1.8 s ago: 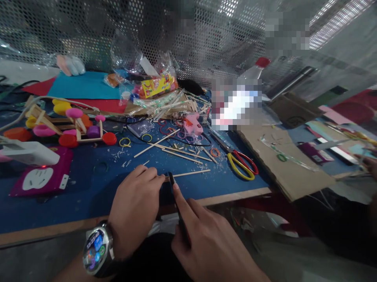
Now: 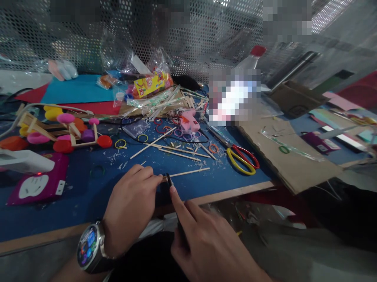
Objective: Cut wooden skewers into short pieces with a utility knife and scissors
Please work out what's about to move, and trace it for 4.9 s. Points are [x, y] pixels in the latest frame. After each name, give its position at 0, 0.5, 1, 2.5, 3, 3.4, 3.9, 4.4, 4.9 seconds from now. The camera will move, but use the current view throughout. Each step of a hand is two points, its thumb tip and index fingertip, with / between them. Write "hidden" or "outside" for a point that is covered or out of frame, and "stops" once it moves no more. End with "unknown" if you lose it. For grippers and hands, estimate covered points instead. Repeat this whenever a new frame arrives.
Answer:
red and black utility knife: [176, 213] [175, 210] [198, 203] hidden hidden hidden [187, 209] stops
right hand: [183, 226]/[168, 186] [182, 222]/[167, 183] [201, 215]/[187, 179] unknown

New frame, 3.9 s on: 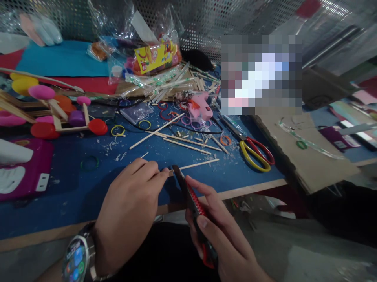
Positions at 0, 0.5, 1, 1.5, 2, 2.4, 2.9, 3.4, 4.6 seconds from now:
red and black utility knife: [196, 211] [194, 213] [195, 212] [188, 210] [208, 201] [206, 202] [202, 197] [211, 212] [201, 211]
left hand: [163, 177]/[171, 172] [163, 178]/[170, 173] [164, 177]/[170, 172] [164, 177]/[170, 173] [162, 177]/[173, 173] [166, 176]/[174, 172] [166, 175]/[175, 170] [168, 174]/[174, 173] [164, 172]/[166, 161]
right hand: [197, 206]/[187, 179] [197, 207]/[184, 180] [195, 209]/[185, 179] [188, 225]/[177, 182] [216, 212]/[196, 180] [208, 207]/[188, 188] [217, 190]/[197, 183] [189, 207]/[191, 197] [186, 197]/[183, 194]

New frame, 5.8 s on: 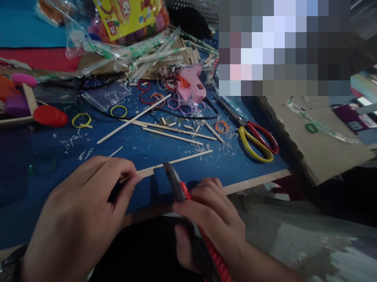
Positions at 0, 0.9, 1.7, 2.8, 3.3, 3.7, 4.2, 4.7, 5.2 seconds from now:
red and black utility knife: [197, 229] [175, 229] [168, 238] [171, 235] [177, 248] [177, 240] [172, 235] [175, 239] [173, 237]
thin wooden skewer: [174, 162] [173, 162] [172, 164] [167, 168] stops
left hand: [133, 175]/[135, 175] [133, 177]/[134, 179] [138, 184]/[150, 176] [131, 183]/[145, 191] [132, 185]/[147, 182] [131, 184]/[145, 184] [133, 183]/[147, 183] [133, 182]/[145, 182] [133, 184]/[145, 185]
right hand: [180, 216]/[174, 207] [164, 215]/[158, 210] [158, 220]/[154, 216] [160, 215]/[155, 215] [171, 232]/[163, 238] [167, 220]/[161, 229] [163, 218]/[157, 222] [165, 222]/[160, 228] [164, 223]/[159, 226]

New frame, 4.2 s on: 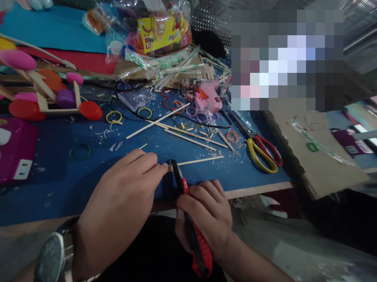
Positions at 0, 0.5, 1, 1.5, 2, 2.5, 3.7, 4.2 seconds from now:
red and black utility knife: [191, 222] [194, 226] [192, 225] [192, 226] [205, 239] [248, 183] [266, 169] [274, 181]
thin wooden skewer: [192, 162] [192, 162] [193, 162] [193, 162] [195, 162] [198, 159] [202, 176] [185, 148]
flat wooden craft stick: [169, 169] [169, 170] [170, 169] [170, 169] [170, 170] [171, 167] [153, 156] [153, 156]
left hand: [163, 171]/[171, 174] [163, 171]/[170, 174] [164, 172]/[170, 176] [161, 171]/[170, 175] [162, 171]/[172, 171] [170, 169]/[173, 165] [165, 189]/[172, 183] [146, 175]/[152, 167]
right hand: [182, 207]/[178, 210] [184, 212]/[179, 216] [183, 212]/[178, 214] [182, 212]/[178, 216] [198, 228]/[194, 233] [227, 171]/[233, 167] [302, 183]/[272, 176] [274, 194]/[267, 168]

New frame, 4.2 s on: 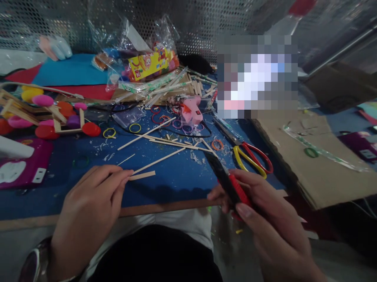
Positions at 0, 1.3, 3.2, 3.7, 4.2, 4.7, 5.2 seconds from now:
red and black utility knife: [230, 186] [218, 182] hidden hidden outside [259, 67] [260, 66]
thin wooden skewer: [163, 158] [169, 177] [181, 169] [181, 169] [176, 167] [174, 169] [173, 168]
left hand: [127, 181]/[135, 174] [128, 189]/[141, 180] [150, 184]/[162, 179] [149, 184]/[160, 179] [148, 181]/[156, 176] [143, 183]/[155, 179] [143, 183]/[154, 181]
right hand: [233, 199]/[222, 175] [227, 191]/[207, 173] unknown

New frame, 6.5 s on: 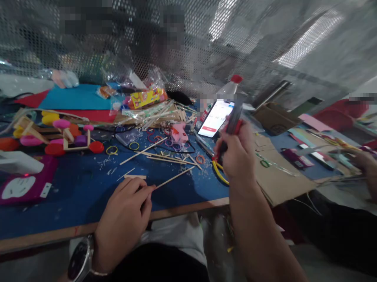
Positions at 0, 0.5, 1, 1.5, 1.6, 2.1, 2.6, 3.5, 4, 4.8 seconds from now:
red and black utility knife: [231, 128] [199, 199] [201, 196] [198, 196] [194, 199] [184, 205] [182, 208] [175, 202] [172, 201] [172, 205]
left hand: [147, 192]/[158, 188] [152, 192]/[158, 188] [149, 202]/[155, 195] [157, 204]/[163, 189] [157, 203]/[162, 189] [159, 207]/[161, 192] [159, 209]/[163, 193] [156, 197]/[162, 189] [158, 192]/[162, 194] [153, 194]/[160, 194]
right hand: [222, 133]/[221, 120] [197, 206]/[185, 184] [201, 200]/[190, 184] [199, 202]/[187, 184] [197, 204]/[184, 185] [190, 213]/[176, 188] [189, 218]/[174, 191] [183, 216]/[170, 190] [183, 218]/[169, 192] [182, 223]/[171, 197]

